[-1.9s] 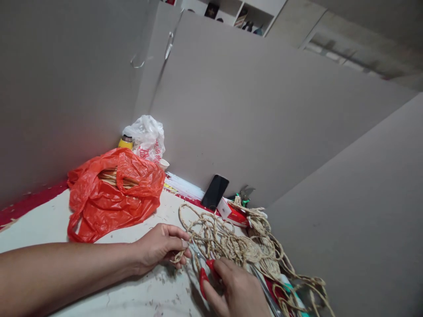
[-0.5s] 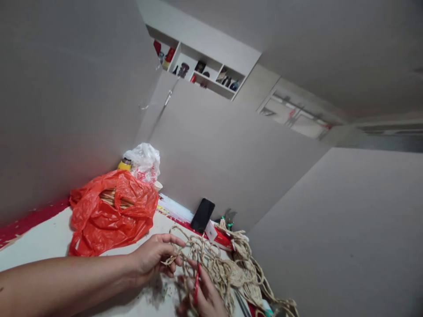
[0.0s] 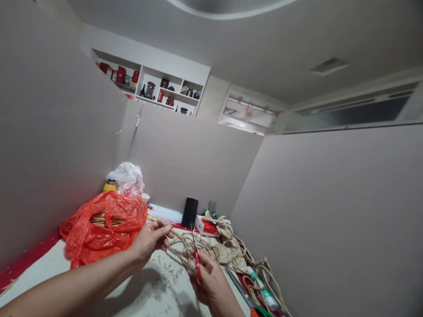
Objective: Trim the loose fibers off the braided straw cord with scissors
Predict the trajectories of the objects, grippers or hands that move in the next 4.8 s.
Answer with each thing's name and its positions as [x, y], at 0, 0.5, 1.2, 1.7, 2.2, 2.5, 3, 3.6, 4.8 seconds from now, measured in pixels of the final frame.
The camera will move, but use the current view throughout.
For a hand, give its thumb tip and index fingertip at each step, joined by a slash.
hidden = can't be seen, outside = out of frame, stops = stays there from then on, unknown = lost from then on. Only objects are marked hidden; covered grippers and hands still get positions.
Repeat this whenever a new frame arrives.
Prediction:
small red-handled scissors: [196, 257] [212, 267] [218, 264] [215, 263] [208, 256] [210, 259] [216, 252] [235, 233] [197, 233]
braided straw cord: [183, 247] [187, 257] [199, 268] [199, 260] [194, 257] [194, 269] [199, 267] [201, 256] [188, 252]
left hand: [172, 225]/[169, 229] [153, 194]/[149, 198] [182, 239]/[179, 232] [191, 237]/[177, 248] [177, 245]/[176, 230] [186, 273]/[179, 282] [188, 256]/[173, 269] [148, 223]/[140, 229] [179, 263]/[176, 255]
right hand: [189, 257]/[185, 254] [204, 268]/[198, 256] [209, 256]/[201, 253] [204, 271]/[204, 266] [202, 253]/[198, 252] [202, 258]/[198, 257] [210, 253]/[206, 252] [229, 238]/[229, 239] [197, 235]/[200, 239]

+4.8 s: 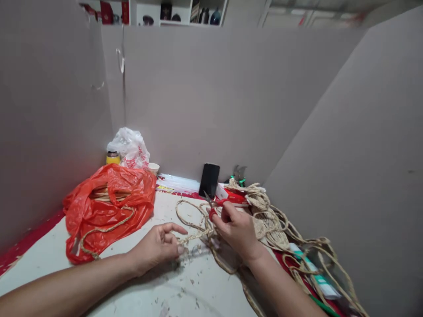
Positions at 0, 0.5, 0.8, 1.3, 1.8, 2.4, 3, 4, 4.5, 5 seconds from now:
small red-handled scissors: [213, 207] [216, 203] [230, 251] [201, 260] [199, 263] [199, 262] [199, 259] [199, 260] [206, 250] [221, 234]
braided straw cord: [202, 232] [201, 237] [198, 228] [196, 225] [197, 227] [197, 228] [197, 227] [200, 231] [194, 228] [200, 239]
left hand: [188, 249]/[186, 236] [186, 245]/[185, 245] [182, 237]/[181, 242] [180, 233]/[180, 235] [182, 237]/[180, 241] [182, 236]/[179, 240] [180, 235]/[176, 230] [172, 241]/[180, 229] [169, 234]/[178, 224] [189, 250]/[191, 250]
right hand: [214, 211]/[219, 215] [217, 210]/[219, 207] [221, 245]/[226, 243] [203, 268]/[212, 271] [201, 270]/[211, 280] [201, 266]/[213, 283] [203, 265]/[213, 280] [203, 269]/[213, 278] [206, 255]/[217, 273] [211, 236]/[209, 244]

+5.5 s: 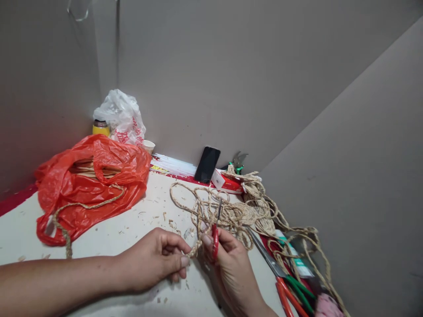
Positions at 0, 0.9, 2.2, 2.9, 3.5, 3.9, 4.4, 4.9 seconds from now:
small red-handled scissors: [216, 232] [199, 236] [192, 242] [195, 240] [193, 242] [196, 239] [208, 232] [223, 223]
braided straw cord: [198, 238] [191, 209] [194, 211] [194, 210] [193, 210] [192, 210] [191, 212] [197, 233]
left hand: [195, 261]/[191, 259] [176, 216]/[177, 213] [183, 227]/[181, 220] [183, 223]/[181, 218] [177, 228]/[180, 215] [168, 236]/[179, 216] [182, 234]/[181, 223] [180, 251]/[189, 249]
right hand: [202, 236]/[207, 244] [202, 245]/[210, 249] [195, 249]/[205, 258] [198, 246]/[207, 256] [196, 249]/[204, 258] [198, 244]/[206, 256] [199, 235]/[201, 249] [211, 225]/[216, 240]

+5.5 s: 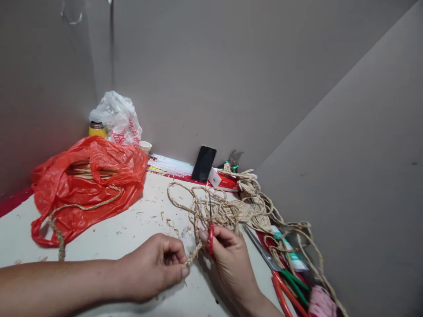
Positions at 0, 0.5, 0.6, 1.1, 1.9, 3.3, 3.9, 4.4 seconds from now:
small red-handled scissors: [211, 228] [215, 227] [215, 228] [190, 241] [190, 241] [189, 242] [189, 241] [210, 220]
braided straw cord: [198, 242] [197, 238] [198, 239] [192, 212] [190, 211] [191, 212] [191, 211] [194, 229]
left hand: [193, 270]/[181, 272] [190, 258]/[195, 253] [192, 256]/[196, 258] [177, 216]/[177, 219] [180, 224]/[178, 222] [179, 226]/[175, 221] [179, 229]/[175, 224] [185, 249]/[182, 245]
right hand: [200, 231]/[210, 245] [202, 231]/[213, 248] [202, 230]/[213, 248] [195, 249]/[200, 251] [192, 247]/[201, 256] [191, 249]/[201, 263] [191, 249]/[201, 260] [205, 219]/[197, 232]

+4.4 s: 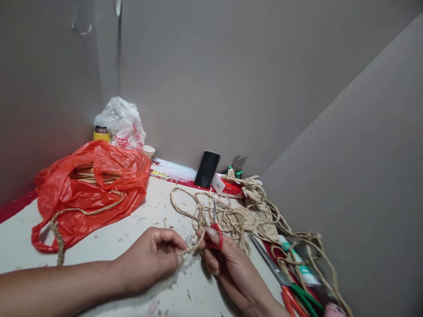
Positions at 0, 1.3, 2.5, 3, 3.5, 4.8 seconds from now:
small red-handled scissors: [215, 229] [219, 237] [224, 234] [225, 235] [219, 233] [196, 251]
braided straw cord: [199, 239] [200, 241] [204, 254] [204, 253] [199, 248] [184, 220]
left hand: [191, 260]/[187, 256] [203, 281]/[192, 274] [203, 279]/[201, 284] [194, 262]/[201, 281] [195, 272]/[196, 267] [183, 232]/[180, 231]
right hand: [210, 228]/[202, 242] [205, 242]/[202, 241] [211, 238]/[213, 248] [212, 239]/[212, 246] [208, 236]/[200, 240] [200, 256]/[208, 271]

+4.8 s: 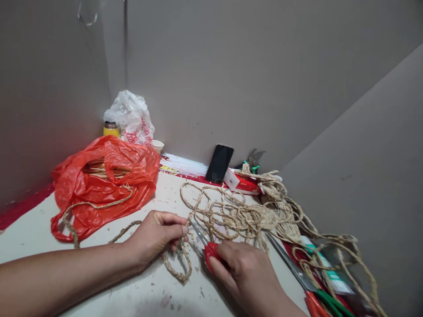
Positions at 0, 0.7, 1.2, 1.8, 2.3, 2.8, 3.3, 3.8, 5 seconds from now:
small red-handled scissors: [208, 247] [207, 246] [213, 239] [227, 232] [231, 233] [221, 242] [221, 240] [211, 253] [213, 252]
braided straw cord: [195, 216] [195, 216] [198, 222] [215, 256] [214, 253] [211, 250] [211, 250] [194, 218] [197, 229]
left hand: [194, 229]/[190, 227] [194, 230]/[190, 229] [183, 245]/[195, 230] [195, 267]/[210, 265] [216, 271]/[209, 273] [213, 263]/[204, 269] [212, 268]/[204, 266] [197, 240]/[190, 233] [186, 232]/[191, 236]
right hand: [212, 254]/[221, 269] [212, 252]/[220, 267] [213, 245]/[225, 263] [217, 238]/[222, 249] [219, 237]/[224, 249] [204, 252]/[213, 257] [206, 247]/[213, 253] [220, 268]/[229, 275] [218, 260]/[228, 268]

